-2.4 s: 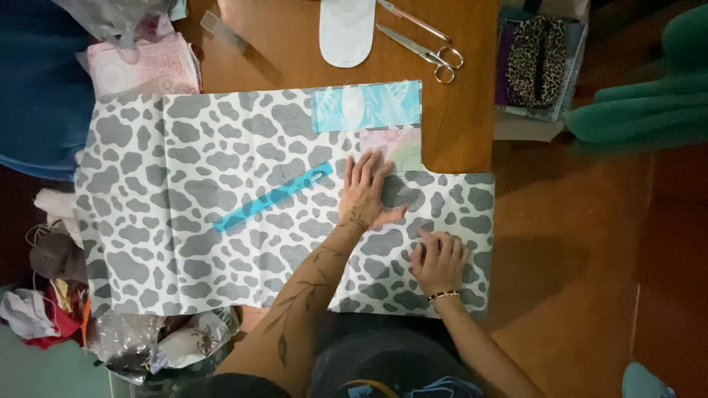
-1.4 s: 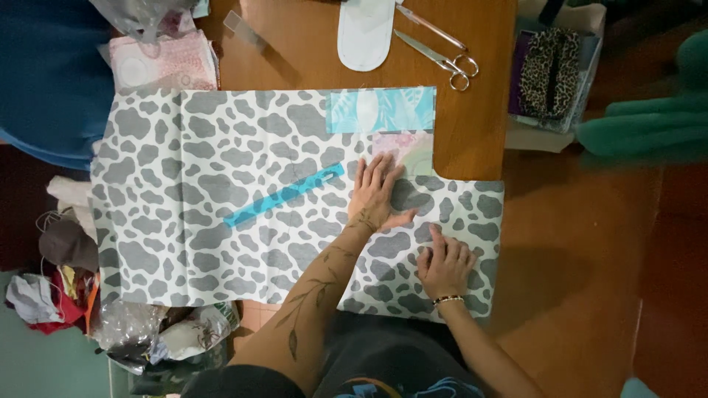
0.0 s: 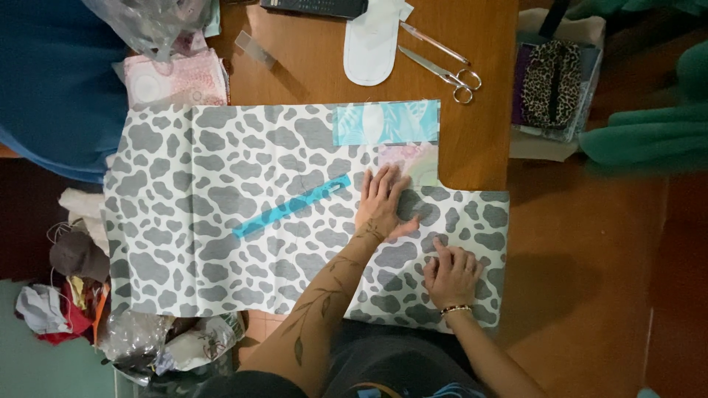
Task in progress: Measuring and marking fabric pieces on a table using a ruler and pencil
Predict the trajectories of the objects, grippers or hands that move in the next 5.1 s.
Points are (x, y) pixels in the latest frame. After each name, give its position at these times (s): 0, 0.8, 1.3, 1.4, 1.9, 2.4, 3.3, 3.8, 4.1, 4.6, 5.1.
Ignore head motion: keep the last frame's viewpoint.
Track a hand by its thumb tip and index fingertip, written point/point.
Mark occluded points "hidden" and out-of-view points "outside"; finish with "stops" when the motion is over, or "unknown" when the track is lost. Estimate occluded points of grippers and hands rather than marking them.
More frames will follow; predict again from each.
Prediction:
small pink pastel rectangular piece: (410, 164) (410, 164) (410, 164) (410, 164) (410, 164) (410, 164) (410, 164) (411, 158) (413, 161) (456, 212) (436, 223)
left hand: (423, 222)/(408, 176) (417, 209)/(408, 179) unknown
right hand: (434, 259)/(436, 241) (433, 259)/(438, 248) (433, 259)/(439, 247) (432, 259)/(438, 247) (432, 261)/(442, 257) (432, 260)/(440, 252) (414, 167)/(437, 154) (416, 168)/(438, 155) (428, 166)/(436, 161) (471, 225)/(481, 220) (451, 228)/(461, 222)

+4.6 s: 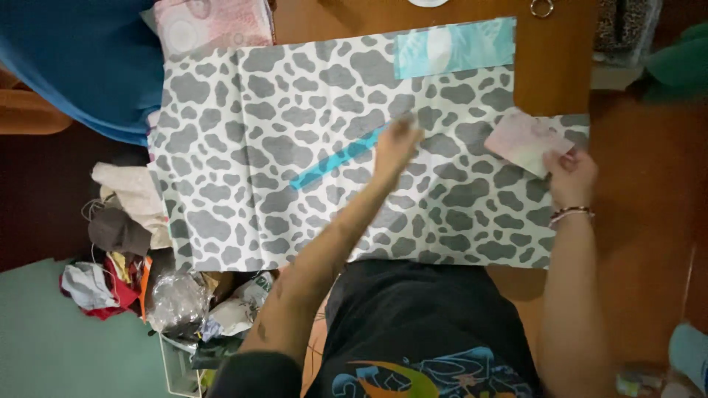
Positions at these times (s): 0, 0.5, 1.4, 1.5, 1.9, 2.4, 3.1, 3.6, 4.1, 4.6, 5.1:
light blue patterned rectangular strip: (455, 48) (460, 51) (464, 82) (465, 79) (466, 76) (465, 77) (462, 81) (463, 80) (462, 79) stops
small pink pastel rectangular piece: (528, 143) (517, 150) hidden hidden hidden hidden (494, 140) (532, 147) (544, 144) (546, 143) (548, 139)
left hand: (420, 126)/(418, 118) (424, 64)/(413, 67) (453, 35)/(447, 32) (454, 32)/(445, 28) (456, 27)/(447, 28) (458, 30)/(446, 31) (454, 31)/(444, 31) (455, 30)/(446, 29) (454, 36)/(445, 30) (449, 37)/(442, 31) (447, 35)/(440, 26)
right hand: (545, 155)/(555, 149) (534, 154)/(546, 146) (476, 114)/(490, 108) (476, 112)/(489, 110) (475, 109)/(489, 112) (472, 116)/(487, 115) (495, 119)/(504, 114) (538, 156)/(550, 151) (550, 156)/(575, 150) (551, 154)/(572, 151) (491, 129)/(506, 123)

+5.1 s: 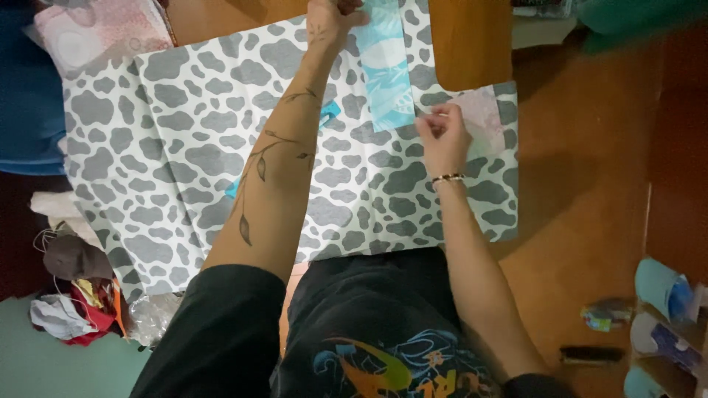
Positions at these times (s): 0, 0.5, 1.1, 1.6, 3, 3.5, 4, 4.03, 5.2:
translucent blue ruler: (234, 188) (234, 188) (234, 188) (234, 188) (234, 188) (234, 188) (234, 188) (234, 188) (249, 10)
left hand: (368, 19)/(358, 10) (369, 22)/(361, 11) (369, 19)/(362, 13) (370, 21)/(360, 12) (398, 129)/(401, 25) (404, 143)/(404, 48) (366, 226)/(343, 180) (362, 225)/(339, 182) (261, 27)/(258, 12)
right hand: (419, 121)/(432, 113) (406, 118)/(419, 116) (410, 122)/(420, 123) (411, 122)/(421, 123) (412, 123)/(422, 126) (417, 150)/(427, 155) (427, 181)/(437, 180) (424, 181)/(434, 180) (371, 219)/(375, 219)

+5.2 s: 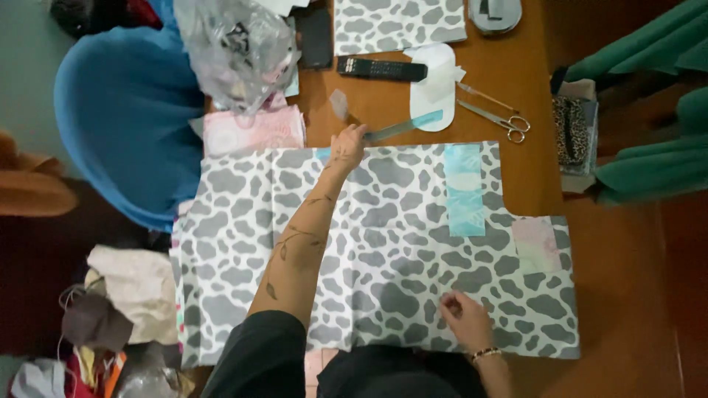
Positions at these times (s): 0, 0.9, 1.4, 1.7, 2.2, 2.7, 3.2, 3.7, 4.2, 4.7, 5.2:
gray and white cow-print fabric: (371, 245) (371, 245) (371, 245) (359, 236) (342, 248) (363, 245) (364, 248) (366, 242) (359, 247) (368, 239) (368, 239)
left hand: (367, 144)/(368, 135) (358, 180)/(356, 158) (200, 279)/(181, 279) (195, 277)/(192, 278) (154, 272)/(152, 273) (172, 268)/(165, 291) (164, 267)/(159, 268) (188, 274)/(176, 268) (178, 271)/(174, 268) (379, 254)/(373, 243) (366, 221)/(365, 214)
right hand: (441, 305)/(443, 306) (427, 305)/(431, 306) (396, 290)/(399, 273) (363, 307)/(373, 259) (373, 303)/(373, 260) (395, 299)/(395, 280) (470, 308)/(504, 277) (470, 314)/(504, 280) (468, 313)/(502, 280) (438, 301)/(448, 289) (444, 316)/(449, 306)

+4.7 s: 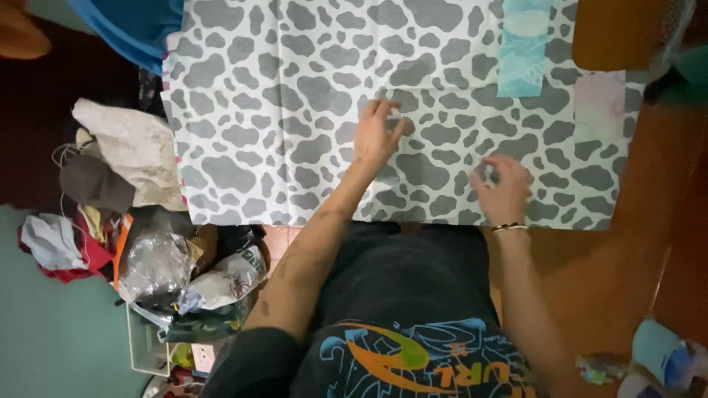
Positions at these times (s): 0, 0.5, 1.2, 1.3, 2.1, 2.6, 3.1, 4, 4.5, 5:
left hand: (406, 121)/(400, 107) (391, 84)/(391, 74) (428, 159)/(432, 152) (452, 154)/(455, 147) (525, 120)/(536, 89) (511, 103)/(515, 94) (505, 95)/(514, 81) (528, 55)/(543, 29) (527, 82)/(559, 5) (509, 88)/(557, 3)
right hand: (470, 175)/(482, 162) (475, 190)/(482, 180) (484, 168)/(483, 162) (490, 166)/(488, 160) (547, 120)/(541, 114) (534, 68)/(531, 59) (535, 71)/(529, 58) (530, 83)/(538, 69) (538, 75)/(546, 67) (538, 74)/(543, 64)

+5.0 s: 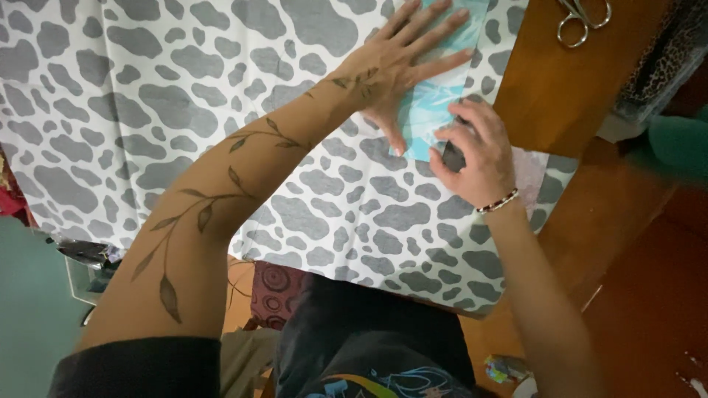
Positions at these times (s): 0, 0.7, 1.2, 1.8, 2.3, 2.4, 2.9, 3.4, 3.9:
light blue patterned rectangular strip: (440, 77) (427, 87) (435, 104) (367, 218) stops
right hand: (433, 144)/(440, 133) (428, 149)/(452, 131) (411, 184)/(421, 180) (361, 275)/(370, 283) (360, 278)/(371, 287) (360, 277)/(372, 285) (359, 280)/(371, 288) stops

